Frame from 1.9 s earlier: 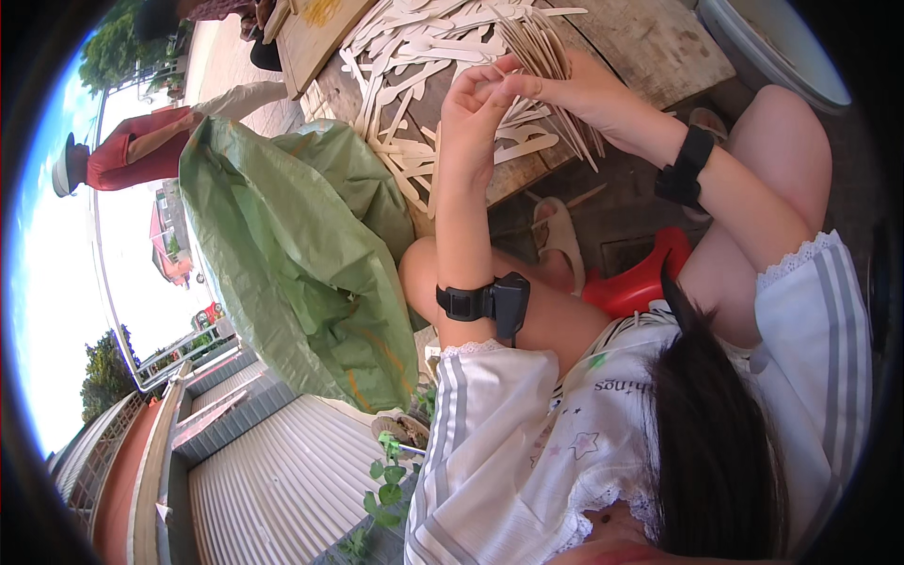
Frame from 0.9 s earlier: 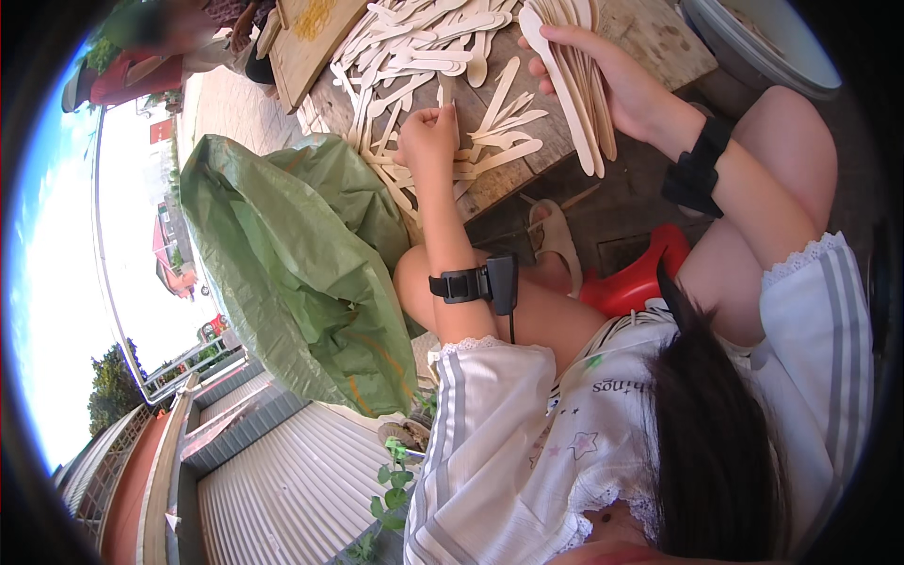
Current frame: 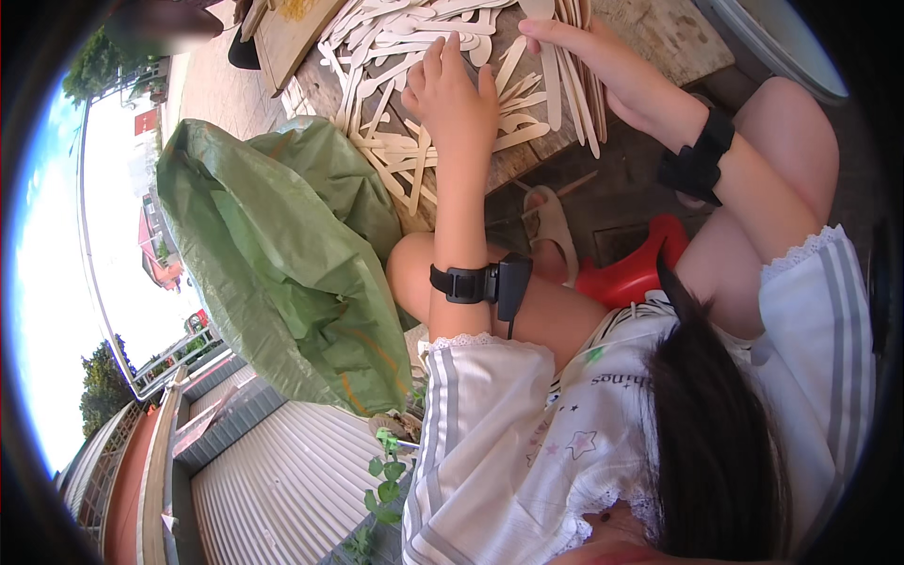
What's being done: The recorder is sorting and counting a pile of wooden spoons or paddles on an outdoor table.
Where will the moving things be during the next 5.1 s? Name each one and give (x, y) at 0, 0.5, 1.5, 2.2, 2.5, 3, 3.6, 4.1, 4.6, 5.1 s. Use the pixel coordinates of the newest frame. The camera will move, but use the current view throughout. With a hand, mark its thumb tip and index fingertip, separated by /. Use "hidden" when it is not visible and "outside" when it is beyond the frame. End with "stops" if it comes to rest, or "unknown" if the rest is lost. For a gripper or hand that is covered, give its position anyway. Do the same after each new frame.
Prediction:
bundle of wooden spoons: (572, 71) (596, 71) (553, 64) (565, 79) (564, 77) (575, 74) (609, 67) (557, 81) (593, 68) (607, 61)
wooden spoon: hidden (435, 65) (453, 68) hidden hidden hidden hidden hidden hidden hidden
wooden spoon: hidden hidden hidden (443, 62) (440, 68) (537, 53) hidden hidden hidden hidden
wooden spoon: hidden hidden hidden (465, 78) (465, 78) (472, 86) (478, 93) hidden hidden hidden
left hand: (487, 66)/(457, 38) (463, 76)/(437, 81) (443, 70)/(469, 88) (466, 94)/(443, 100) (443, 88)/(432, 101) (497, 68)/(495, 81) (427, 109)/(422, 96) (458, 60)/(434, 50) (478, 63)/(460, 58) (497, 64)/(473, 62)
right hand: (525, 20)/(512, 20) (555, 23)/(543, 29) (498, 30)/(491, 38) (508, 26)/(483, 15) (512, 19)/(488, 14) (519, 10)/(497, 9) (513, 22)/(505, 7) (513, 92)/(494, 77) (532, 26)/(512, 9) outside

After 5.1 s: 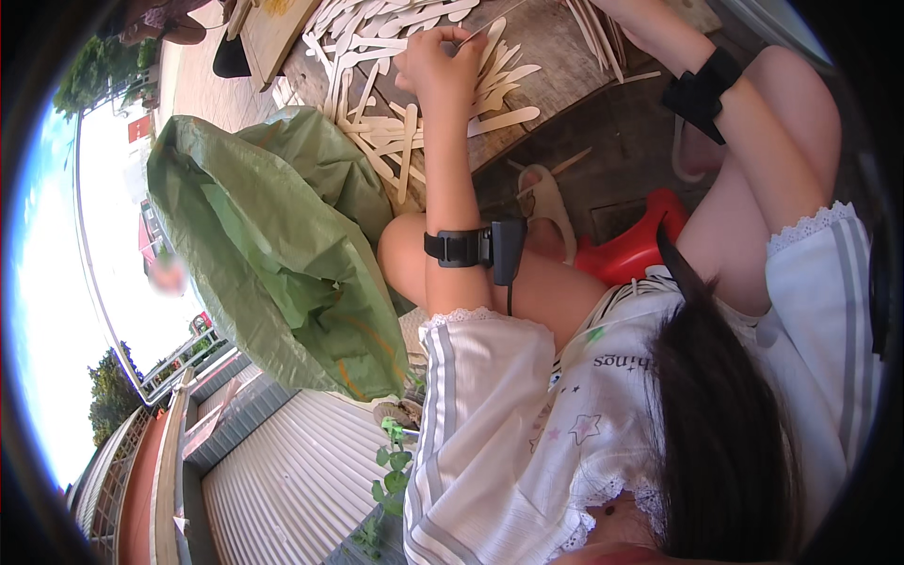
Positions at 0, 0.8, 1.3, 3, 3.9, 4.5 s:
bundle of wooden spoons: (593, 28) (563, 55) (575, 49) (569, 54) (574, 39) (552, 42)
wooden spoon: hidden (425, 43) (428, 43) (508, 30) hidden hidden
wooden spoon: hidden hidden hidden (483, 26) (475, 28) (497, 44)
left hand: (483, 40)/(459, 39) (452, 42)/(418, 34) (421, 66)/(406, 58) (530, 55)/(532, 65) (470, 52)/(452, 51) (480, 56)/(457, 44)
right hand: outside (526, 70)/(503, 54) (525, 33)/(504, 15) (518, 1)/(497, 17) outside (514, 62)/(489, 44)

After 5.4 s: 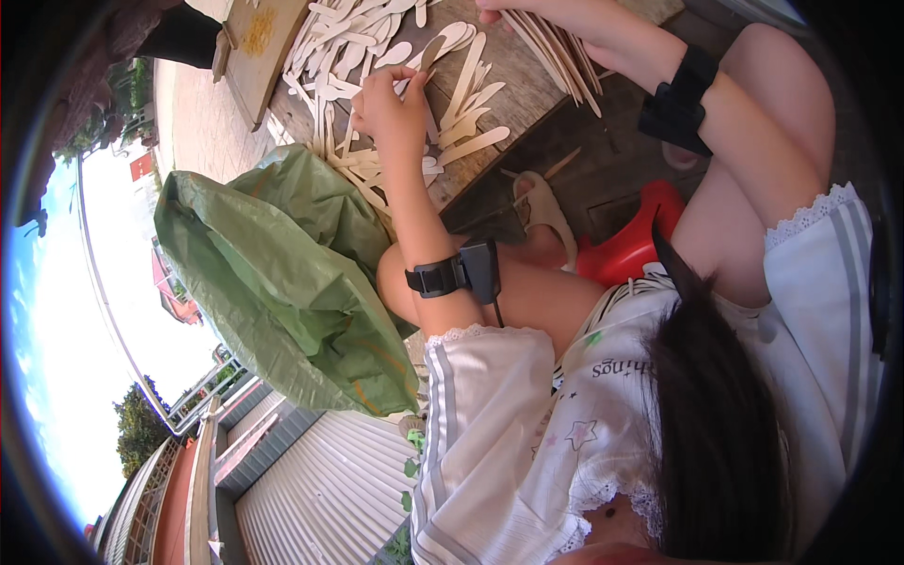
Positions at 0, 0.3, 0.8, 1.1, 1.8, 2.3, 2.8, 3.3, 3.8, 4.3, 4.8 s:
bundle of wooden spoons: (551, 45) (551, 45) (550, 44) (534, 59) (525, 66) (550, 30) (517, 99) (544, 17) outside outside (506, 5)
wooden spoon: (435, 51) (439, 52) (439, 52) (439, 52) (439, 52) (439, 52) (439, 52) (439, 52) (433, 72) (443, 56) (458, 32)
wooden spoon: hidden hidden (400, 53) (415, 41) (466, 50) hidden hidden hidden hidden hidden hidden
flat wooden knife: hidden hidden hidden (433, 38) (437, 62) (393, 72) (458, 122) hidden hidden hidden hidden
left hand: (414, 75)/(401, 73) (386, 82)/(367, 78) (404, 71)/(391, 75) (423, 57)/(424, 66) (433, 60)/(485, 51) (379, 90)/(424, 71) (487, 125)/(470, 111) (420, 61)/(397, 52) (443, 82)/(434, 86) (450, 52)/(437, 54) (494, 30)/(516, 34)
right hand: (481, 1)/(476, 11) outside/(479, 9) outside/(478, 6) (462, 17)/(444, 15) (456, 30)/(438, 30) outside (482, 143)/(472, 126) outside outside outside (473, 8)/outside

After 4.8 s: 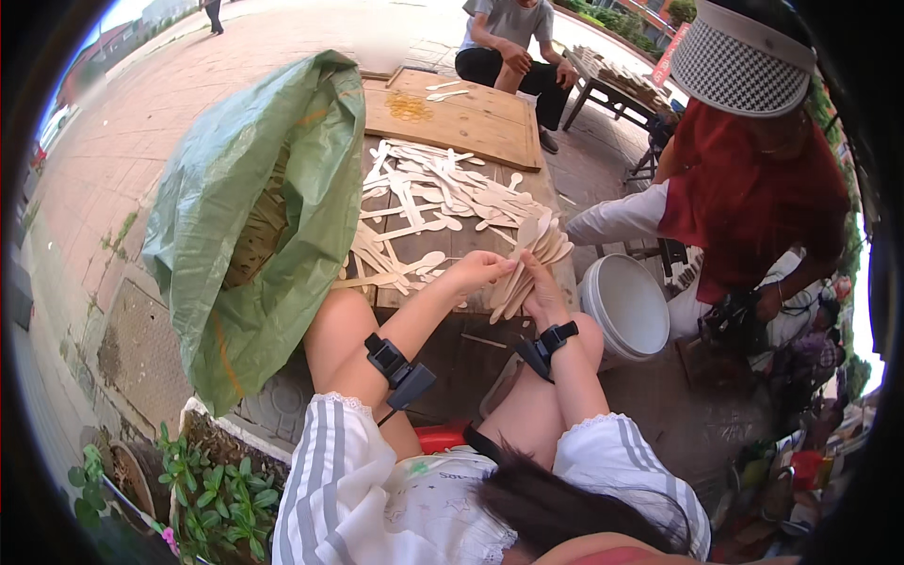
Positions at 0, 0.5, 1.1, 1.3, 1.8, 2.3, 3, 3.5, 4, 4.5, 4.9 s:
bundle of wooden spoons: (528, 261) (545, 264) (553, 270) (556, 267) (548, 271) (533, 240) (521, 247) (527, 248) (516, 243) stops
wooden spoon: (518, 251) (552, 250) hidden hidden hidden hidden hidden hidden hidden hidden hidden
wooden spoon: hidden hidden hidden (413, 175) (424, 192) (466, 212) hidden hidden hidden hidden hidden
wooden spoon: hidden hidden hidden hidden hidden hidden (445, 208) (447, 219) (499, 222) (522, 223) hidden
wooden spoon: hidden hidden hidden hidden hidden hidden hidden hidden (455, 211) (445, 216) (480, 208)
left hand: (515, 264)/(512, 274) (481, 264)/(468, 264) (435, 192)/(429, 184) (413, 191)/(405, 178) (421, 205)/(410, 201) (467, 218)/(468, 226) (445, 223)/(436, 204) (430, 240)/(422, 233) (483, 257)/(479, 263) (430, 245)/(415, 240) (453, 236)/(445, 240)
right hand: (522, 250)/(518, 245) (549, 246)/(548, 236) (560, 251)/(557, 253) (562, 248)/(558, 250) (554, 252)/(552, 252) (521, 222)/(517, 212) (521, 227)/(513, 219) (529, 226)/(526, 218) (513, 226)/(494, 219) (525, 224)/(512, 221) (512, 226)/(506, 216)

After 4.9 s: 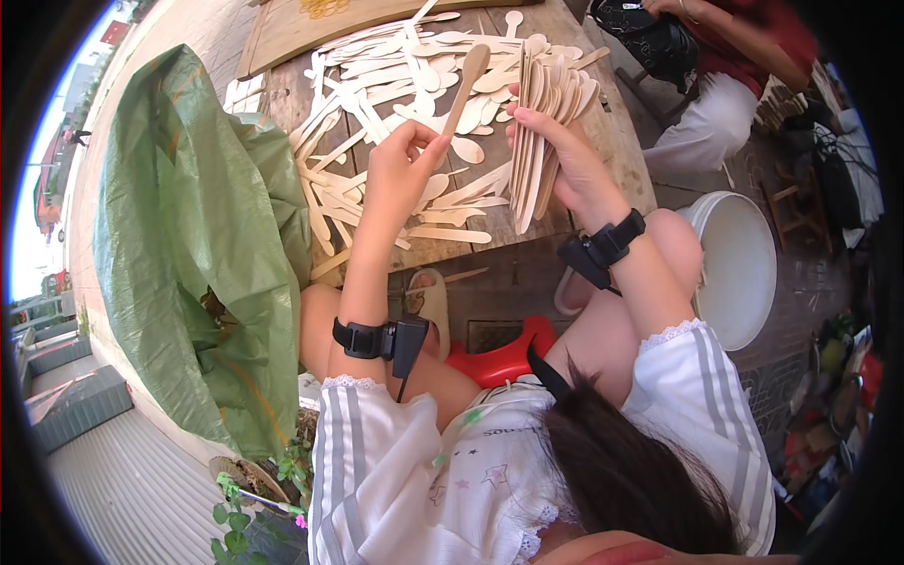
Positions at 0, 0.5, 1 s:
left hand: (444, 143)/(436, 151) (490, 178)/(484, 172) (444, 154)/(446, 146)

